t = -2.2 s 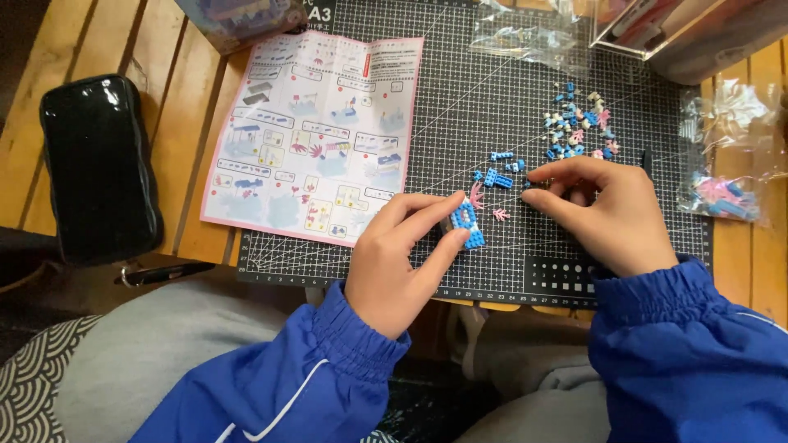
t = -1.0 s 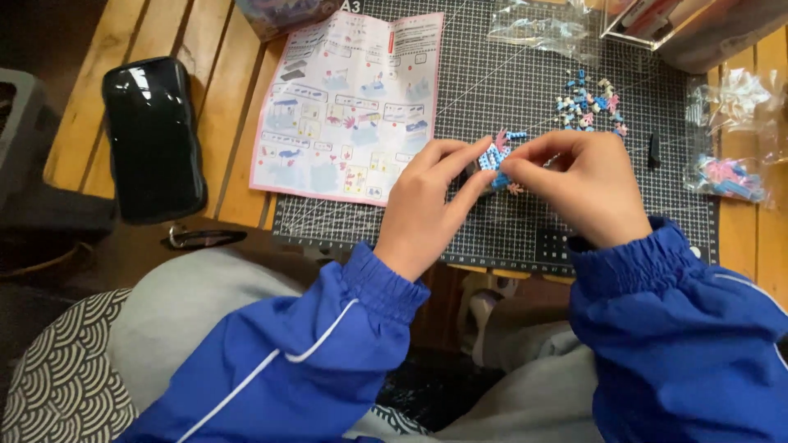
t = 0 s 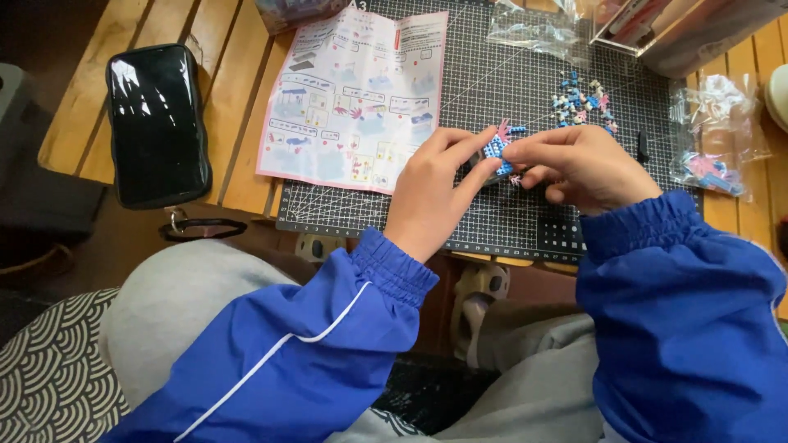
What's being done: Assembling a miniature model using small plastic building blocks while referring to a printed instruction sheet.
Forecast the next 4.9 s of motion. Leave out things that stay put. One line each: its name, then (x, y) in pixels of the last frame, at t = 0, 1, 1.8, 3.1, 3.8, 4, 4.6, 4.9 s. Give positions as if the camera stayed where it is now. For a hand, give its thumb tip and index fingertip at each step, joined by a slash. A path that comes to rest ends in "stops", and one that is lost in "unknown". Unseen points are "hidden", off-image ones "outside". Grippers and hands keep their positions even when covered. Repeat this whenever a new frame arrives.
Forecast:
blue and white block model: (497, 153) (492, 157) (490, 152) (486, 160) (482, 170) stops
left hand: (494, 162)/(493, 126) (489, 165)/(488, 128) (490, 161)/(492, 148) (496, 158)/(473, 140) (491, 161)/(484, 143) (490, 161)/(484, 143) (492, 167)/(487, 145) (492, 164)/(491, 150)
right hand: (506, 151)/(502, 159) (509, 155)/(505, 164) (513, 157)/(503, 162) (505, 164)/(494, 168) (493, 173)/(489, 178) (496, 174)/(490, 182) stops

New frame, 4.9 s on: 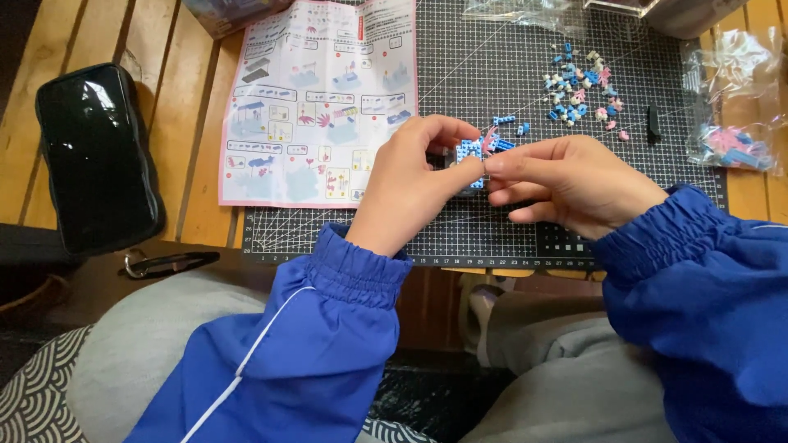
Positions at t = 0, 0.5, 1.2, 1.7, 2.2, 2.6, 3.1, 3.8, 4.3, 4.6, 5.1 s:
right hand: (491, 164)/(481, 171) (487, 164)/(480, 175) (487, 168)/(480, 179) (490, 167)/(485, 180) (485, 169)/(488, 186) (485, 166)/(487, 179) (490, 162)/(482, 173) stops

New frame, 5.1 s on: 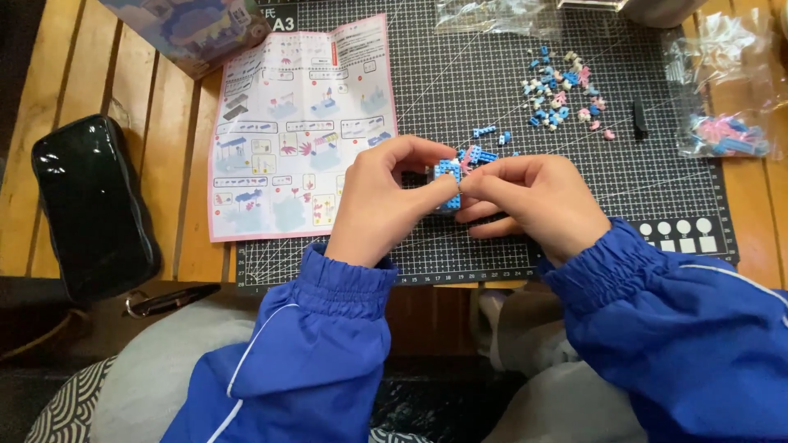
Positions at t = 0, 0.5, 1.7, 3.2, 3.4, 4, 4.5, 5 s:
blue and white block model: (447, 183) (455, 185) (449, 193) (463, 201) stops
small pink branch piece: hidden hidden (492, 182) (471, 183) (470, 182) (465, 181) (471, 181) (475, 183)
left hand: (461, 179)/(455, 155) (452, 187)/(459, 151) (459, 197)/(430, 136) (465, 222)/(455, 178) (466, 221)/(453, 180) (465, 224)/(461, 180) (466, 221)/(462, 187) (469, 218)/(457, 191)
right hand: (462, 189)/(458, 191) (469, 189)/(467, 192) (495, 184)/(504, 183) (479, 179)/(470, 179) (478, 179)/(468, 177) (478, 186)/(464, 178) (479, 194)/(477, 174) (485, 204)/(473, 181)

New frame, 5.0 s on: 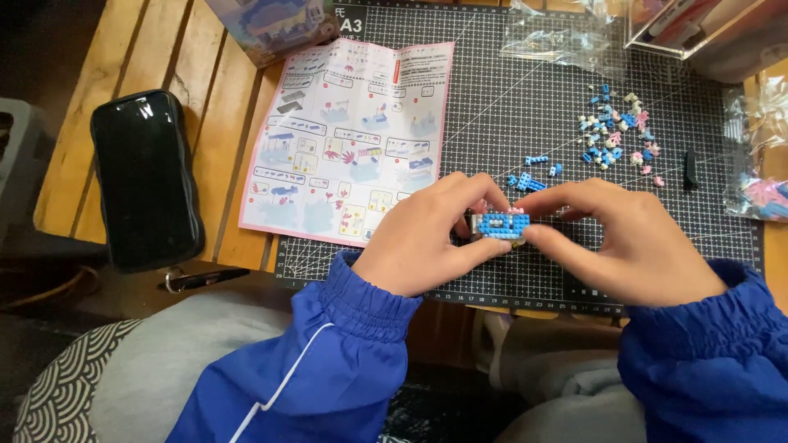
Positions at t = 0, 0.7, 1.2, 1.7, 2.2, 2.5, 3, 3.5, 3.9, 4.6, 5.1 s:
blue and white block model: (501, 225) (503, 213) (524, 191) (517, 190) (521, 191) (523, 192) (524, 196) (510, 211) stops
pink-bordered instruction sheet: (348, 140) (348, 140) (358, 152) (360, 153) (356, 124) (350, 106) (362, 111) (348, 137) (350, 136) (364, 114) (362, 113)
small pink branch piece: (516, 210) (517, 198) (543, 176) (535, 175) (540, 175) (541, 176) (540, 183) (527, 195) stops
left hand: (510, 246)/(501, 218) (504, 234)/(506, 170) (308, 192)/(239, 138) (297, 208)/(245, 153) (273, 213)/(229, 155) (263, 216)/(213, 155) (260, 218)/(207, 152) (268, 216)/(225, 162) (269, 211)/(231, 163) (274, 210)/(222, 152) (270, 211)/(220, 152)
right hand: (526, 235)/(515, 209) (524, 243)/(517, 200) (542, 215)/(547, 184) (535, 213)/(545, 177) (536, 213)/(544, 178) (538, 215)/(545, 178) (540, 220)/(539, 183) (531, 237)/(531, 205) (616, 195)/(611, 183) (612, 197)/(612, 180) (600, 200)/(605, 174)

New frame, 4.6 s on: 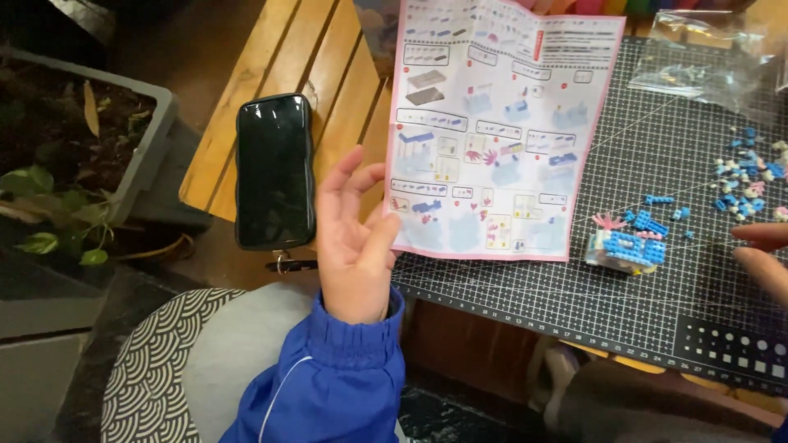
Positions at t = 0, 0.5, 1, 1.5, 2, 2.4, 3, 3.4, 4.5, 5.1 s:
pink-bordered instruction sheet: (495, 135) (494, 135) (488, 135) (487, 136) (488, 135) (486, 135) (486, 135) (487, 135) (468, 144) (479, 137)
tiny blue brick: (689, 234) (689, 234) (689, 234) (689, 234) (689, 234) (689, 234) (689, 234) (689, 234) (673, 242) (657, 242)
right hand: (737, 251)/(739, 231) (720, 251)/(730, 223) (716, 252)/(720, 223) (723, 255)/(726, 229) (721, 256)/(726, 230) (721, 255)/(723, 232) (705, 244)/(716, 215) (703, 233)/(705, 228) (690, 254)/(683, 246) (671, 249)/(667, 247)

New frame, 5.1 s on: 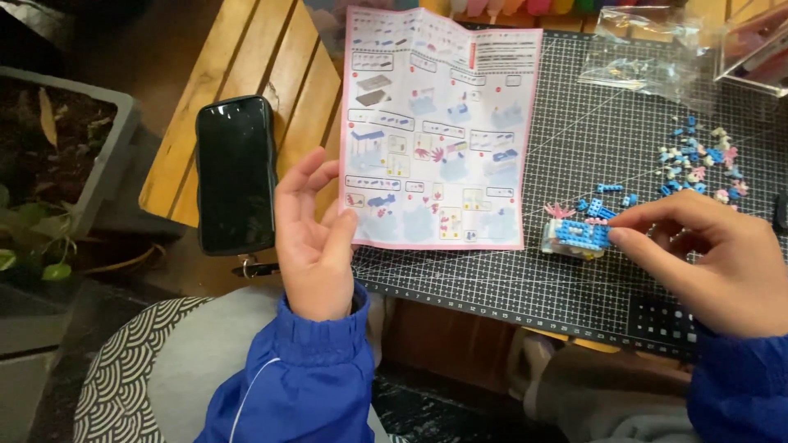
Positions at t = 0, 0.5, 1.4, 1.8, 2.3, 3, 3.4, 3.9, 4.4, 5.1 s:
pink-bordered instruction sheet: (436, 133) (441, 131) (436, 164) (436, 164) (436, 164) (436, 164) (436, 164) (436, 164) (436, 164) (402, 139)
left hand: (349, 209)/(320, 160) (349, 209)/(320, 161) (564, 294)/(588, 248) (569, 298)/(590, 247) (574, 302)/(588, 248) (576, 301)/(591, 246) (575, 303)/(588, 249) (577, 304)/(588, 249) (388, 240)/(312, 194) (374, 247)/(333, 236)
right hand: (619, 233)/(615, 232) (618, 233)/(617, 229) (612, 231)/(610, 233) (609, 229)/(617, 244) (644, 230)/(630, 227) (620, 237)/(609, 227) (623, 240)/(607, 225) (620, 239)/(607, 230) (634, 234)/(625, 221) (601, 268)/(616, 233)

